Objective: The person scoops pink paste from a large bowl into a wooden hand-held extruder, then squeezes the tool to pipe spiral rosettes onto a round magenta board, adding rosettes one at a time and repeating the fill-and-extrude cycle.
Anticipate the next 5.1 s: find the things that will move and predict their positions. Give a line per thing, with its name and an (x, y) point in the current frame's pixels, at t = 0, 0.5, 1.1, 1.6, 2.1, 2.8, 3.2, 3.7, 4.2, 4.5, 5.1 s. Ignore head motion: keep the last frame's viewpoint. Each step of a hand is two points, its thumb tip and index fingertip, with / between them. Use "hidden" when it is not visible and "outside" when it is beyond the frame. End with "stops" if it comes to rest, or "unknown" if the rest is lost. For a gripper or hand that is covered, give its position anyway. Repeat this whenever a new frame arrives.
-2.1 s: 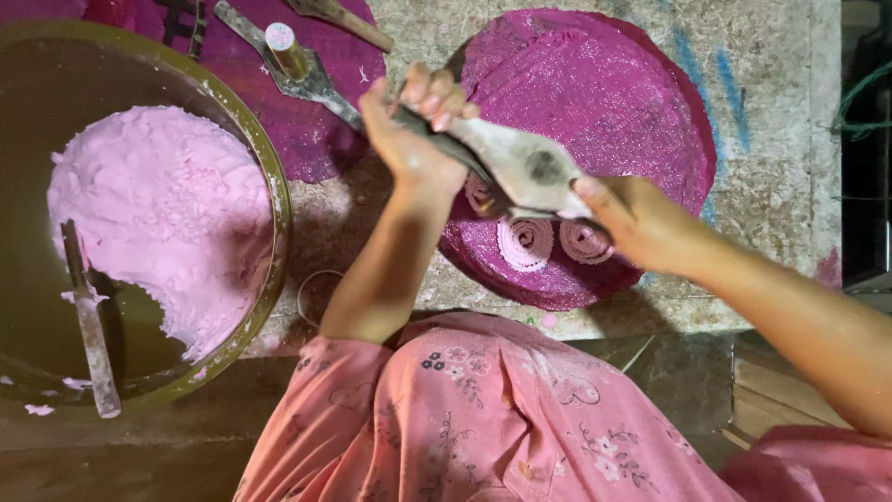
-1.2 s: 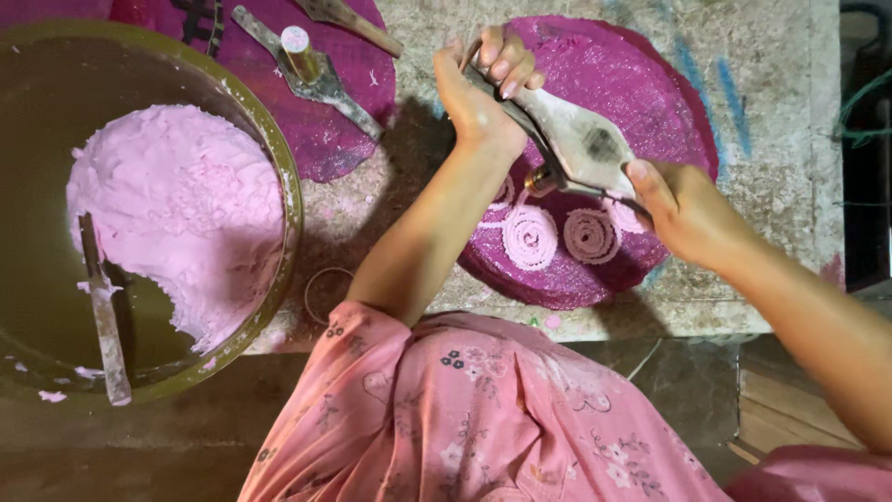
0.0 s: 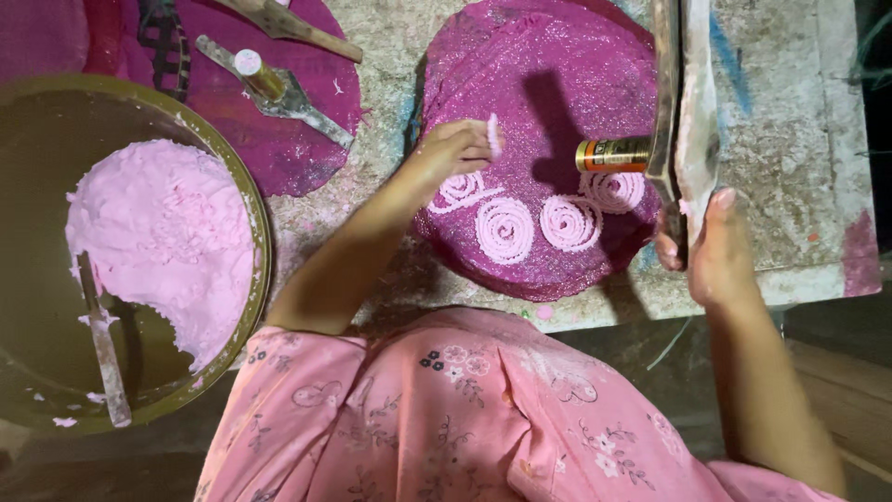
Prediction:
wooden hand extruder with brass nozzle: (680, 146) (668, 152) (521, 151) (152, 446) (108, 351) (75, 253) (28, 248) (46, 260) outside stops
flat narrow spatula: (103, 339) (103, 339) (103, 339) (103, 339) (103, 339) (103, 339) (103, 339) (103, 339) (144, 323) (186, 324) (256, 326)
left hand: (491, 122)/(512, 121) (463, 194)/(473, 167) (200, 248)/(203, 205) (207, 417)/(231, 403) (99, 314)/(128, 296) (159, 278)/(143, 243) (116, 261)/(95, 239) (90, 268)/(34, 235) outside outside outside
right hand: (737, 191)/(666, 219) (713, 205)/(644, 225) (556, 229)/(534, 235) (212, 481)/(229, 394) (224, 475)/(260, 439) (124, 313)/(67, 235) (101, 257)/(86, 239) (45, 284)/outside (137, 340)/(133, 319) (199, 295)/(196, 281) (250, 332)/(245, 329)

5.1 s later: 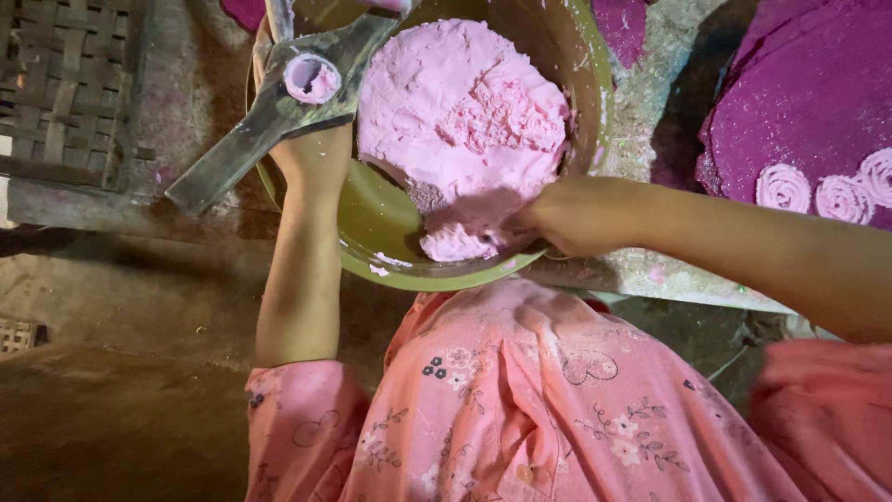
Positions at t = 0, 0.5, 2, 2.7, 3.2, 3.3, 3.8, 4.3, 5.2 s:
wooden hand extruder with brass nozzle: (312, 78) (445, 134) (466, 110) (446, 135) (412, 61) (417, 49) outside (858, 208) outside
flat narrow spatula: (516, 234) (544, 119) (517, 130) (514, 164) (510, 159) (539, 136) (462, 222) stops
left hand: (348, 72)/(296, 28) (473, 160)/(455, 76) (469, 144)/(463, 76) (468, 150)/(464, 104) (441, 72)/outside (457, 71)/(444, 6) outside (748, 243)/(754, 199) outside
right hand: (540, 234)/(516, 234) (582, 138)/(563, 121) (539, 156)/(548, 148) (551, 179)/(549, 153) (536, 180)/(523, 154) (549, 164)/(530, 155) (501, 207)/(475, 149) outside outside/(859, 247)

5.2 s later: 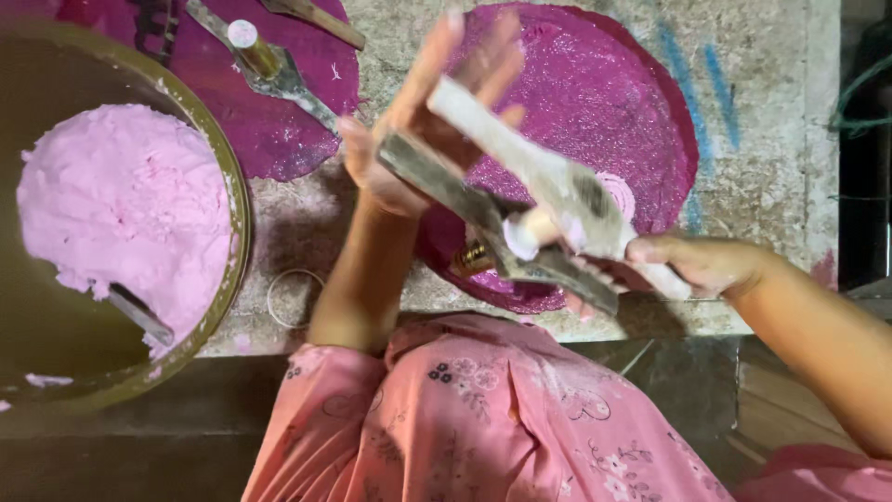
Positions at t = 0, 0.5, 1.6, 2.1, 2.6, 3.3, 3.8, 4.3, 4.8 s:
wooden hand extruder with brass nozzle: (544, 216) (494, 141) (479, 114) (522, 110) (479, 142) (474, 91) (539, 142) (568, 102) (538, 74)
left hand: (351, 132)/(451, 21) (365, 56)/(376, 45) (324, 8)/(350, 5) (374, 4)/outside (329, 43)/(352, 35) outside (404, 31)/(432, 27) unknown
right hand: (638, 249)/(585, 275) (566, 172)/(561, 223) (545, 149)/(553, 207) (587, 143)/(586, 199) (550, 174)/(553, 241) (538, 126)/(546, 187) (606, 172)/(600, 241) (623, 139)/(620, 185) (586, 118)/(583, 161)

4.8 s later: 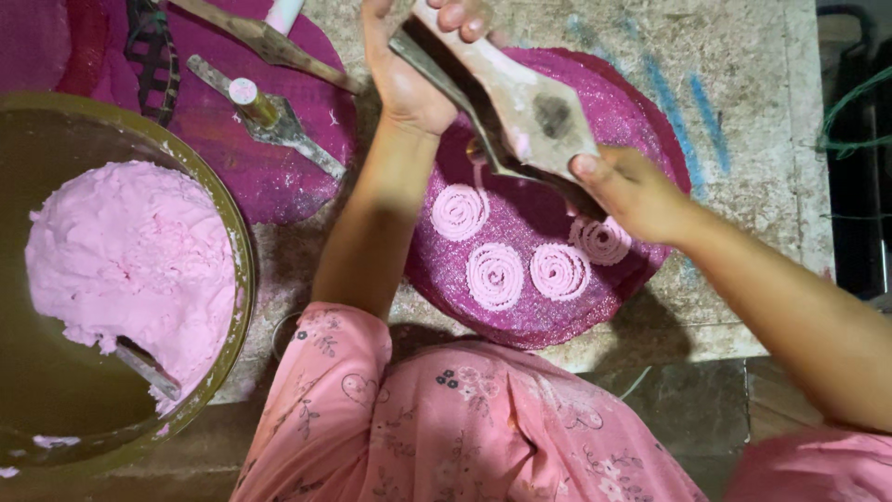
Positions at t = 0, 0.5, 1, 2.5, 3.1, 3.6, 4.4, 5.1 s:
wooden hand extruder with brass nozzle: (530, 123) (504, 122) (532, 102) (658, 205) (688, 184) (581, 197) (554, 177) (576, 185)
left hand: outside (445, 130)/(445, 119) (424, 169)/(434, 155) (402, 222)/(399, 208) (213, 229)/(196, 190) (436, 82)/(481, 103) (419, 66)/(453, 93) (438, 83)/(472, 102)
right hand: (578, 159)/(577, 197) (559, 149)/(545, 190) (584, 143)/(548, 178) (700, 272)/(632, 216) (751, 257)/(662, 205) (645, 214)/(637, 254) (612, 203)/(610, 233) (633, 207)/(644, 258)

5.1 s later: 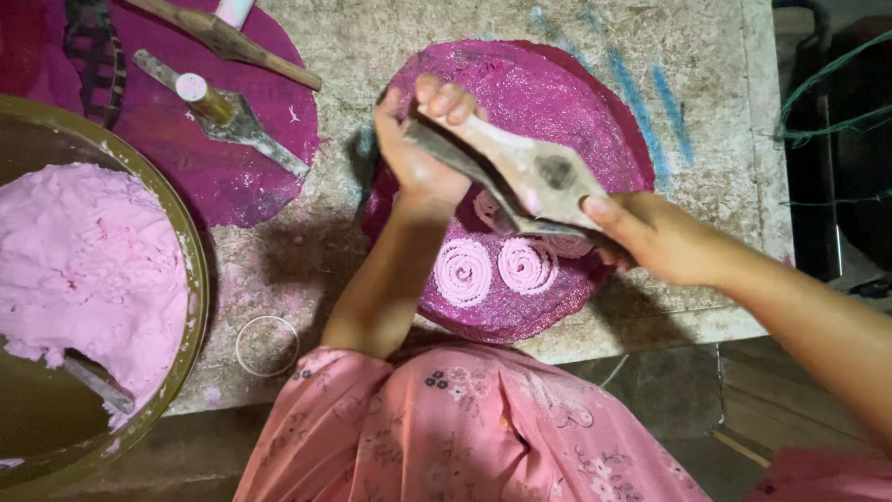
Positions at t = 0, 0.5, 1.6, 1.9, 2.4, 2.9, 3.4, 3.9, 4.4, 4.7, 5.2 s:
wooden hand extruder with brass nozzle: (532, 179) (493, 158) (499, 190) (582, 182) (613, 163) (593, 127) (645, 153) (721, 213) (733, 257) (483, 212) outside
left hand: (388, 76)/(423, 95) (349, 49)/(381, 70) (366, 82)/(392, 104) (461, 61)/(485, 88) (537, 113)/(562, 119) (533, 164)/(540, 133) (471, 178)/(488, 155) (463, 187)/(487, 170) (90, 203)/(40, 148) (85, 288)/outside outside/(53, 472)
right hand: (590, 199)/(604, 251) (550, 183)/(562, 226) (557, 214)/(570, 263) (632, 211)/(638, 259) (663, 202)/(659, 252) (635, 163)/(619, 201) (688, 200)/(624, 206) (763, 276)/(690, 237) (760, 327)/(694, 278) (480, 320)/(482, 297) outside

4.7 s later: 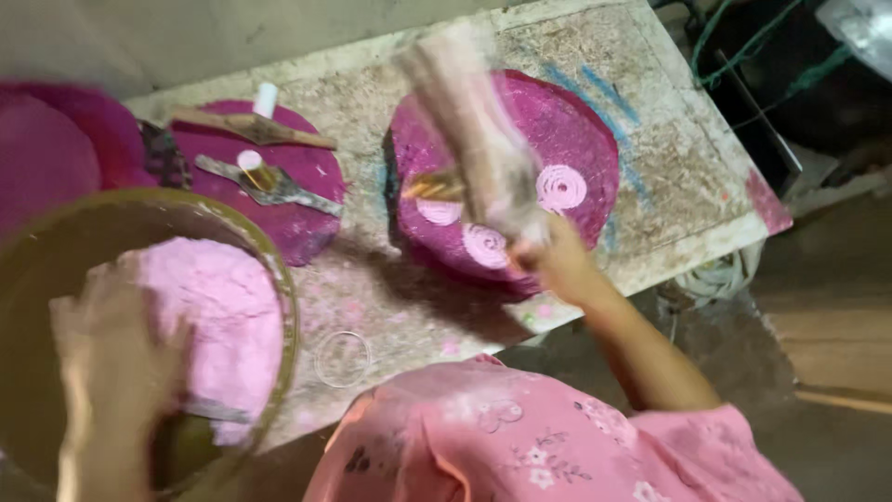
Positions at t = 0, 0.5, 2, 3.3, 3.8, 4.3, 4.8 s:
wooden hand extruder with brass nozzle: (491, 170) outside (6, 440) (123, 400) outside outside (67, 362)
flat narrow spatula: (212, 410) hidden (200, 354) (215, 351) (124, 350) (152, 352) (97, 397)
left hand: (204, 309)/(135, 248) (193, 485)/(205, 460) (67, 421)/outside (152, 413)/(84, 361) (44, 372)/outside (12, 344)/outside (116, 387)/(48, 339)
right hand: (516, 249)/(511, 245) outside/(203, 460) (210, 379)/(214, 362) (249, 348)/(237, 335) (166, 371)/(146, 344) (172, 368)/(166, 339) (154, 383)/(133, 371)

